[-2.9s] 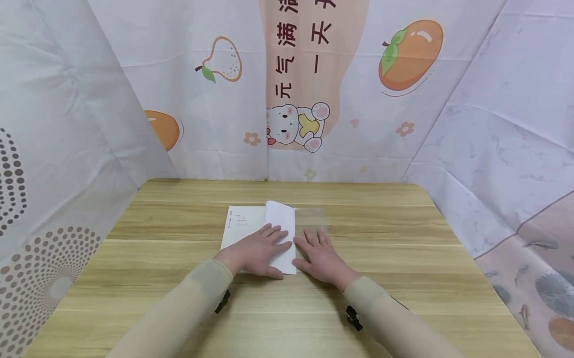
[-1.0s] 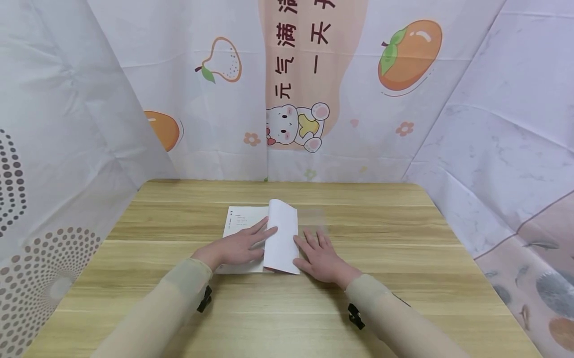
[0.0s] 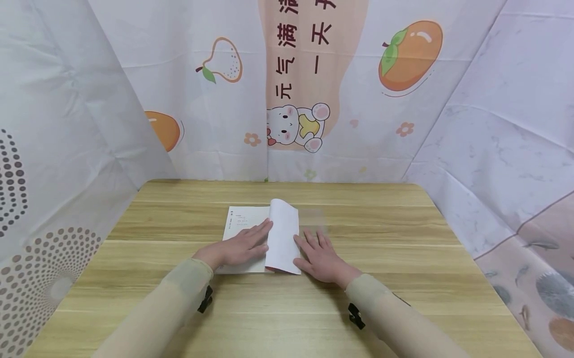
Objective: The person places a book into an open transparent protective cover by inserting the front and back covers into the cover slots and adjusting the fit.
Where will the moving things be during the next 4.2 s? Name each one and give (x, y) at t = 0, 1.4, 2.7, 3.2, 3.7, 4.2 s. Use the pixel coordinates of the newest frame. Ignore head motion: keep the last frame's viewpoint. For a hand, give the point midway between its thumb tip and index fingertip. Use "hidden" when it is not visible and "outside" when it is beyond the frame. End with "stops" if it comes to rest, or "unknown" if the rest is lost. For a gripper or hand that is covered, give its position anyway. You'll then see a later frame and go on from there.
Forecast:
left hand: (274, 235) (278, 236) (281, 236) (281, 235) (283, 237) (286, 237)

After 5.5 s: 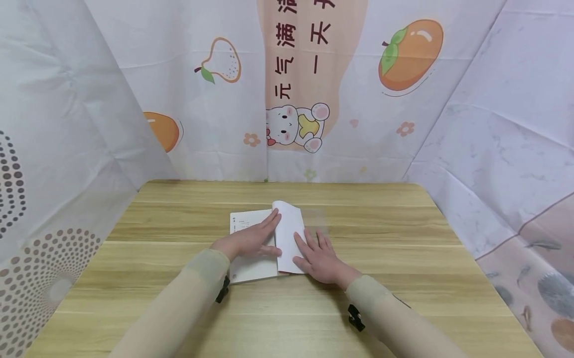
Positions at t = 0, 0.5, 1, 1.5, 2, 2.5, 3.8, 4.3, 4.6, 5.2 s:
left hand: (285, 233) (283, 233) (286, 232) (289, 232) (291, 235) (292, 236) (297, 235) stops

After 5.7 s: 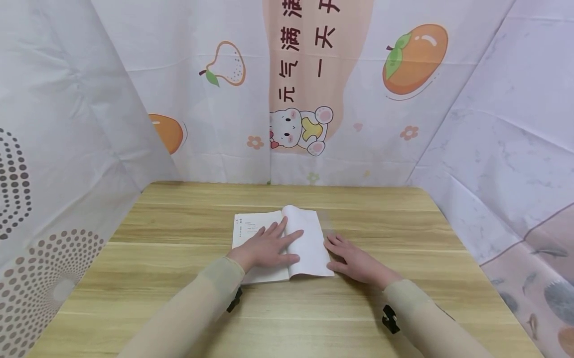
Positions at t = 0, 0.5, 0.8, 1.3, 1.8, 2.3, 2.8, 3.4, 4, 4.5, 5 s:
transparent plastic book cover: (322, 241) (323, 241) hidden hidden hidden (315, 244) (313, 244) (310, 244) stops

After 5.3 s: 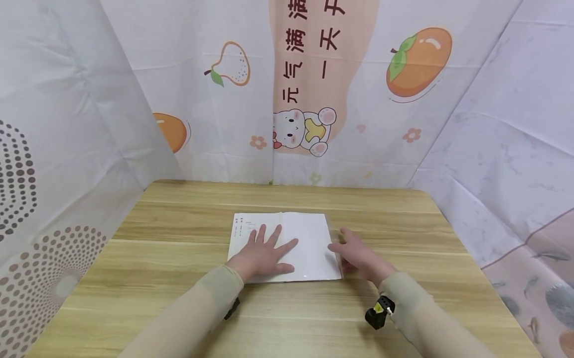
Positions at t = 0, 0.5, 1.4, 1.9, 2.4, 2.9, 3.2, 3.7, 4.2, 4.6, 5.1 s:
orange paperback book: hidden (283, 245) (276, 243) (260, 245) (260, 245) (258, 246) (262, 245) (264, 244) (269, 244) (271, 245) (276, 247)
transparent plastic book cover: (310, 246) (311, 243) (300, 238) (279, 238) (272, 240) (268, 242) (266, 242) (265, 243) (269, 244) (271, 245) (276, 247)
right hand: (341, 239) (340, 246) (316, 233) (291, 252) (284, 272) (287, 281) (289, 281) (293, 279) (297, 278) (300, 278) (306, 275)

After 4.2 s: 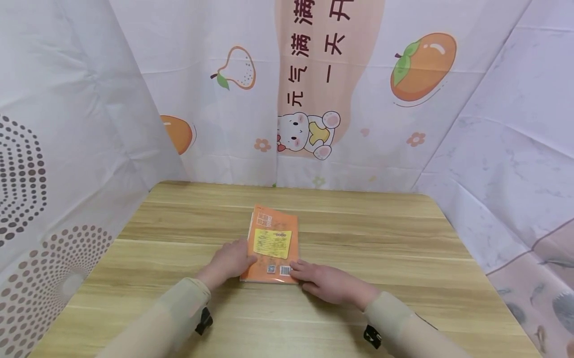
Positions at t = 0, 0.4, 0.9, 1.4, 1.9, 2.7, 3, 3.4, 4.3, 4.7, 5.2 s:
orange paperback book: (272, 246) (274, 247) (279, 249) (285, 250) (287, 251) (288, 252) (288, 252) (287, 252) (288, 250) (287, 250) (281, 248)
transparent plastic book cover: (272, 246) (274, 247) (279, 249) (285, 250) (287, 251) (288, 252) (288, 252) (287, 252) (288, 250) (287, 250) (281, 248)
left hand: (253, 254) (261, 245) (268, 249) (275, 252) (278, 256) (279, 266) (287, 282) (289, 286) (286, 284) (293, 283) (303, 264)
right hand: (299, 281) (303, 281) (309, 278) (308, 266) (309, 256) (312, 277) (312, 277) (312, 282) (319, 260) (320, 251) (320, 242)

